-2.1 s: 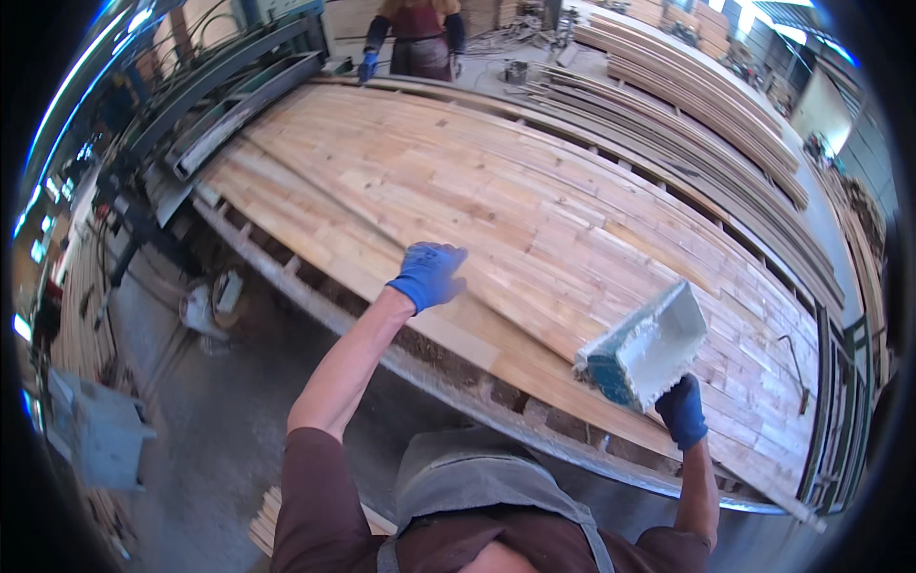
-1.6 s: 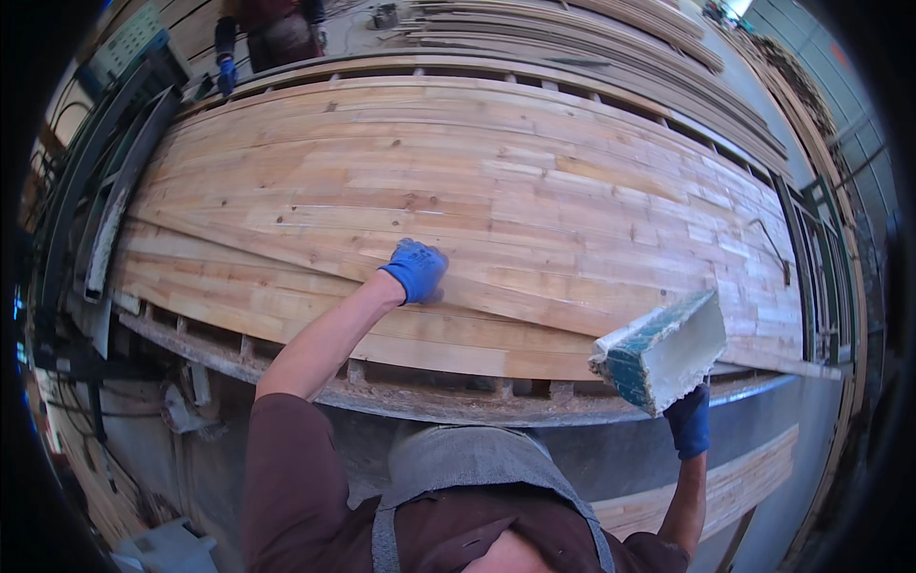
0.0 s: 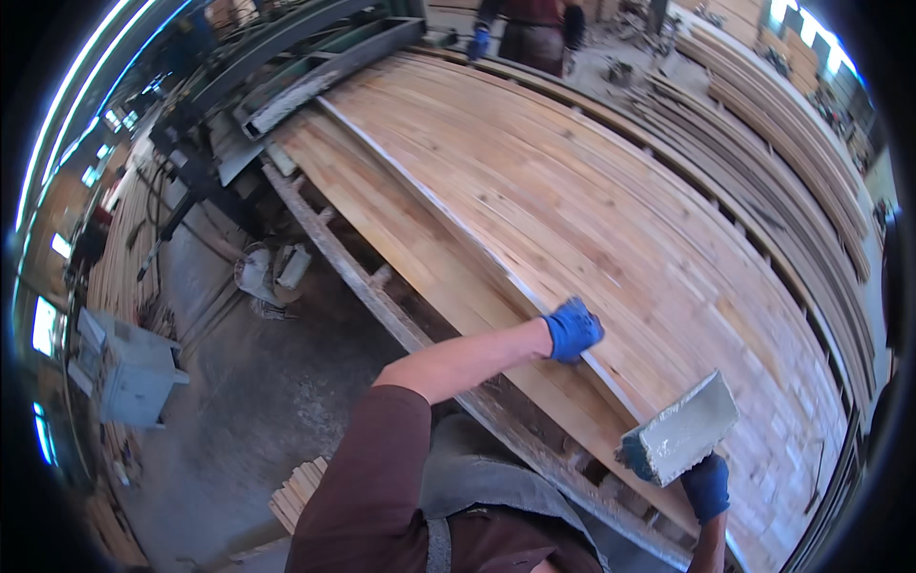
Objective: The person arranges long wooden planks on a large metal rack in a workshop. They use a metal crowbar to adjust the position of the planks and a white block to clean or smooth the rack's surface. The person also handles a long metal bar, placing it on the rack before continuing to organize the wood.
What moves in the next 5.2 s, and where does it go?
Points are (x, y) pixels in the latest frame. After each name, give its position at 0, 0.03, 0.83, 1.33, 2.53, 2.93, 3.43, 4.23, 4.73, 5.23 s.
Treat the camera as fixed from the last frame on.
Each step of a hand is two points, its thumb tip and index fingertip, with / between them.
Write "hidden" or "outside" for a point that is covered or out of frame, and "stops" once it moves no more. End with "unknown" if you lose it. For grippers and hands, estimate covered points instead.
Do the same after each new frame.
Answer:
white and teal glue applicator box: (678, 430) (676, 424) (579, 326) (511, 264) (420, 166) (349, 109) (325, 90) (284, 256) (298, 279) (282, 281)
long narrow wooden plank: (561, 329) (555, 326) (464, 242) (434, 216) (373, 163) (366, 156) stops
left hand: (567, 351)/(576, 332) (566, 350)/(575, 329) (422, 206)/(431, 200) (395, 185)/(396, 181) (334, 130)/(335, 118) (286, 172)/(283, 163) (293, 176)/(291, 170) (257, 385)/(263, 388) (250, 439)/(258, 444) (231, 393)/(237, 399)
right hand: (684, 466)/(689, 461) (682, 459)/(687, 454) (596, 379)/(604, 374) (525, 311)/(534, 310) (432, 188)/(438, 190) (346, 118)/(357, 126) (326, 97)/(325, 103) (285, 268)/(290, 266) (300, 289)/(307, 291) (286, 288)/(290, 288)

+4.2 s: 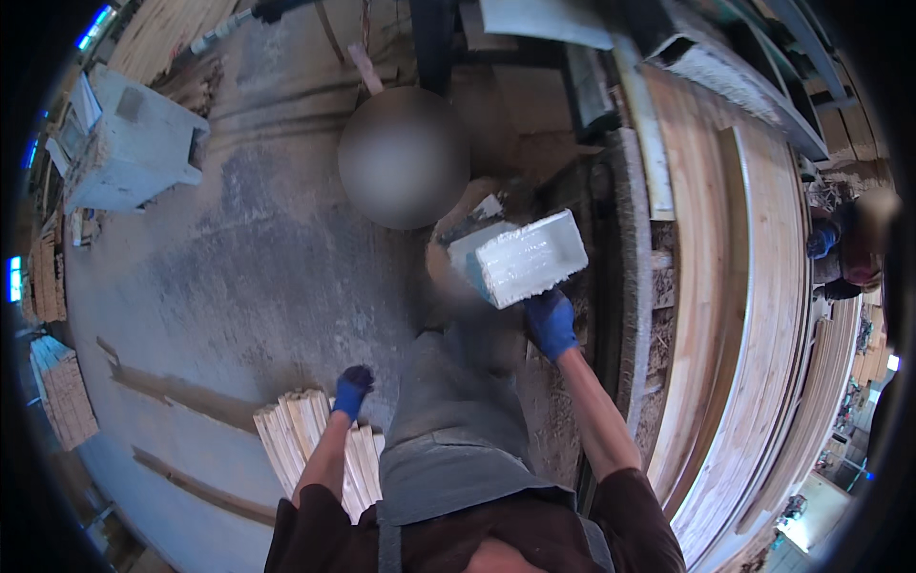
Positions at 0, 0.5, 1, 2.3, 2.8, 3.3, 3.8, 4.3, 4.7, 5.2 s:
white and teal glue applicator box: (527, 258) (498, 255) (474, 242) (482, 239) stops
long narrow wooden plank: (727, 358) (727, 358) (727, 358) (657, 459) (663, 497) (663, 472) (691, 469) (727, 444) (689, 470) (668, 509)
left hand: (368, 372)/(370, 371) (327, 419)/(332, 422) (312, 351)/(315, 354) (646, 509)/(640, 505) (679, 507)/(664, 506) (705, 492)/(686, 499) (737, 455)/(720, 458) (772, 403)/(759, 408) (724, 465)/(716, 470) (749, 433)/(741, 434)
right hand: (526, 294)/(529, 287) (499, 284)/(502, 286) (480, 266)/(481, 264) (644, 532)/(654, 521) (657, 553)/(666, 546) outside outside outside (700, 513)/(699, 508) outside/(643, 570)

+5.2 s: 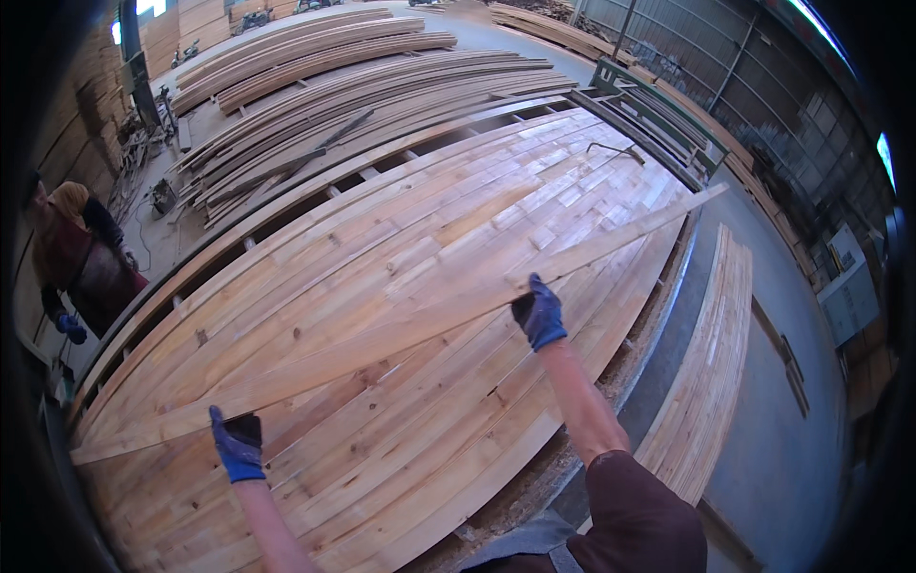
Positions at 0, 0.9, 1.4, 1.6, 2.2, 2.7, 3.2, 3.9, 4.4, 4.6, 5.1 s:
long narrow wooden plank: (408, 327) (443, 128) (443, 128) (443, 128) (443, 128) (443, 128) (443, 128) (443, 128) hidden hidden hidden
hooked metal crowbar: (614, 149) (614, 149) (614, 149) (614, 149) (614, 149) (614, 149) (601, 155) (654, 181) (689, 202) (679, 204) (658, 217)
wide panel of wooden planks: (401, 315) (401, 315) (401, 315) (401, 315) (401, 315) (401, 315) (401, 315) (568, 193) (600, 194) stops
left hand: (211, 407)/(227, 400) (303, 459)/(316, 452) (508, 438)/(508, 435) (593, 371)/(588, 371) (649, 289)/(645, 288) (655, 283)/(649, 288) (649, 288)/(640, 294) (644, 292)/(634, 296) (669, 288)/(657, 279) (658, 282)/(650, 277) (650, 282)/(651, 277)
right hand: (530, 276)/(521, 278) (441, 418)/(435, 416) (631, 411)/(620, 401) (671, 386)/(661, 379) (681, 293)/(673, 288) (635, 165)/(635, 157) (621, 157)/(622, 160) (668, 198)/(660, 202) (698, 224)/(690, 226) (692, 227)/(690, 226) (677, 234)/(674, 225)

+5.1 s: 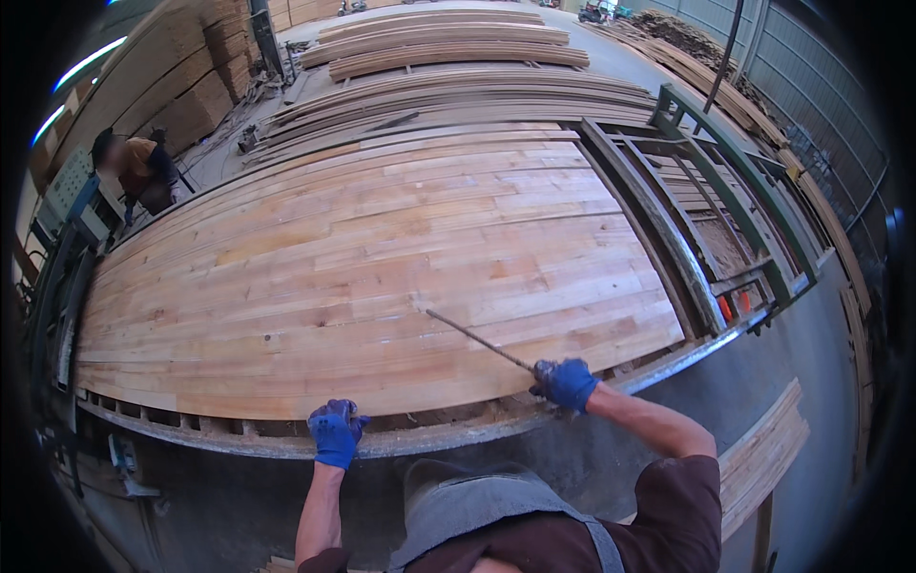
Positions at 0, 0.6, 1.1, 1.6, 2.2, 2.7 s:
hooked metal crowbar: (490, 347) (478, 321) (227, 391) (127, 474) (73, 433) (53, 365)
wide panel of wooden planks: (358, 272) (290, 281) (312, 225) stops
left hand: (366, 420)/(351, 412) (366, 396)/(354, 394) (276, 447)/(276, 437) (133, 472)/(141, 466) (86, 445)/(90, 438) (112, 488)/(114, 487)
right hand: (534, 392)/(547, 375) (530, 367)/(534, 354) (268, 438)/(273, 440) (147, 464)/(146, 453) (81, 432)/(85, 434) (56, 370)/(58, 370)

